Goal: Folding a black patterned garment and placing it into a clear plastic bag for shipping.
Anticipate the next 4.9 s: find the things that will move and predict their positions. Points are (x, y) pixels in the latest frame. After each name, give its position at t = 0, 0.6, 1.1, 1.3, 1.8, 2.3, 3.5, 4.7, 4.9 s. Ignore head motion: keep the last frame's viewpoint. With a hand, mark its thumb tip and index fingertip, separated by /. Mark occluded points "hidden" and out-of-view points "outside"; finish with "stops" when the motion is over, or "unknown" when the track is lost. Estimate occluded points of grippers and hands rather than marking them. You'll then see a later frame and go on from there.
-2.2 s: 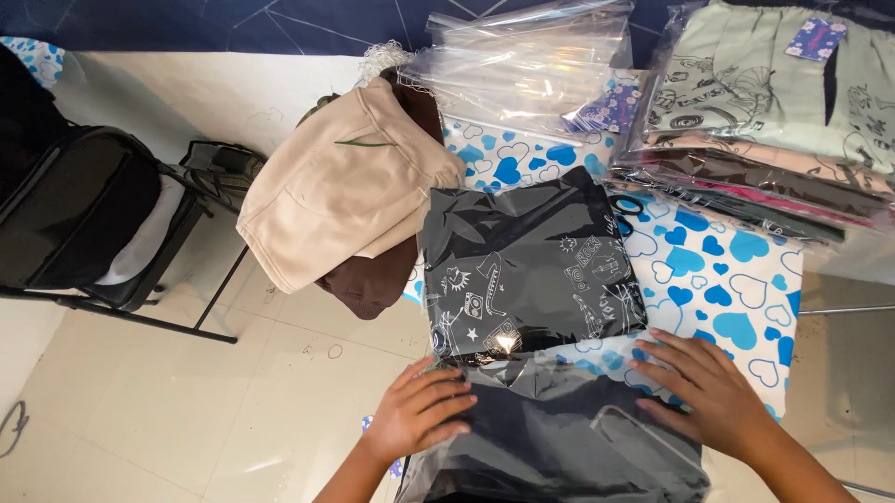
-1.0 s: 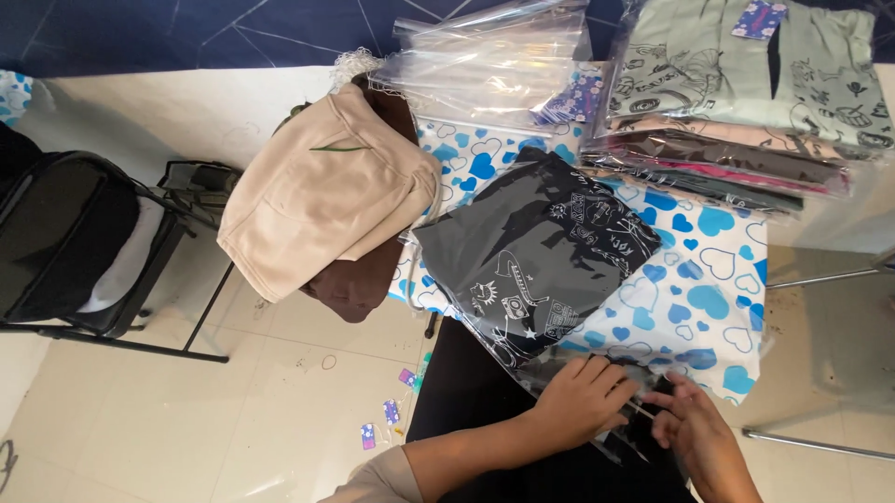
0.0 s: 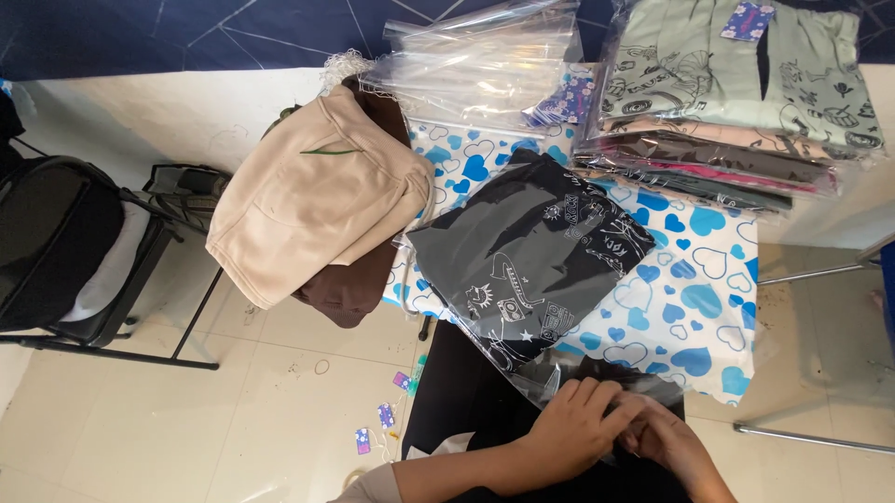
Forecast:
black patterned garment: (529, 258) (529, 255) (535, 248) (535, 247) (532, 249) (531, 246) (526, 247) (518, 244) (517, 244)
clear plastic bag: (571, 319) (568, 309) (569, 303) (569, 303) (565, 309) (567, 309) (563, 303) (558, 299) (558, 298)
left hand: (612, 421)/(637, 395) (636, 434)/(672, 418) (624, 471)/(659, 428) (630, 462)/(658, 433) (507, 340)/(498, 337) (477, 328)/(453, 322) (481, 332)/(467, 332) stops
right hand: (633, 403)/(616, 394) (503, 289)/(486, 259) (466, 277)/(468, 257) (463, 273)/(459, 260) (458, 268)/(456, 264) (455, 267)/(461, 262) (500, 227)/(493, 223) (462, 230)/(449, 217) (460, 221)/(458, 212)

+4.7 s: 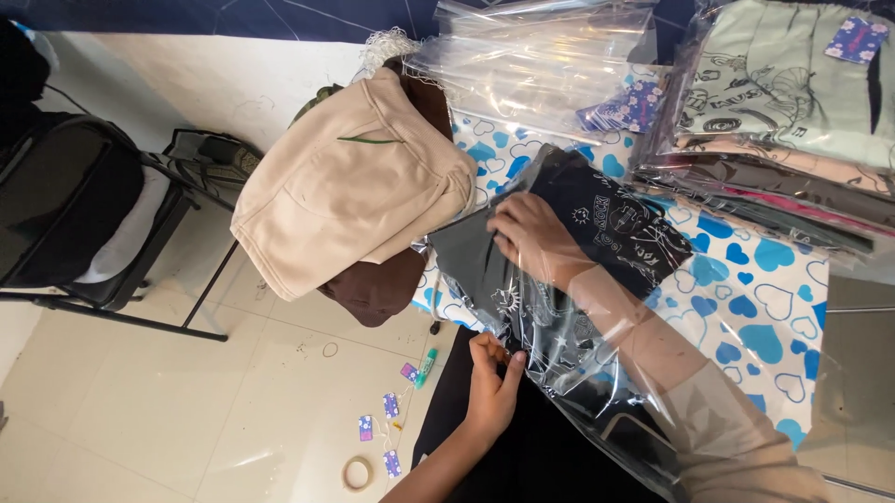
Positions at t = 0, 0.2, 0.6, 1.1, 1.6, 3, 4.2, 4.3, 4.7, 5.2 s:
black patterned garment: (559, 256) (560, 256) (559, 255) (561, 261) (539, 270) (546, 288) (540, 285) (538, 286) (540, 283) (532, 279)
clear plastic bag: (601, 321) (602, 322) (604, 323) (606, 333) (563, 348) (553, 307) (544, 297) (540, 294) (543, 290) (535, 284)
left hand: (520, 354)/(503, 347) (519, 352)/(503, 346) (511, 363)/(493, 354) (559, 400)/(577, 396) (461, 387)/(461, 383) (448, 385)/(452, 395) (443, 336)/(433, 340) (459, 334)/(436, 319) (545, 327)/(527, 269) (526, 304)/(503, 251)
right hand: (501, 236)/(490, 221) (501, 227)/(502, 218) (536, 300)/(539, 246) (837, 392)/(822, 393) (695, 359)/(670, 314) (698, 346)/(678, 347) (660, 313)/(663, 330) (660, 311)/(663, 332) (655, 304)/(673, 288) (551, 277)/(556, 229)

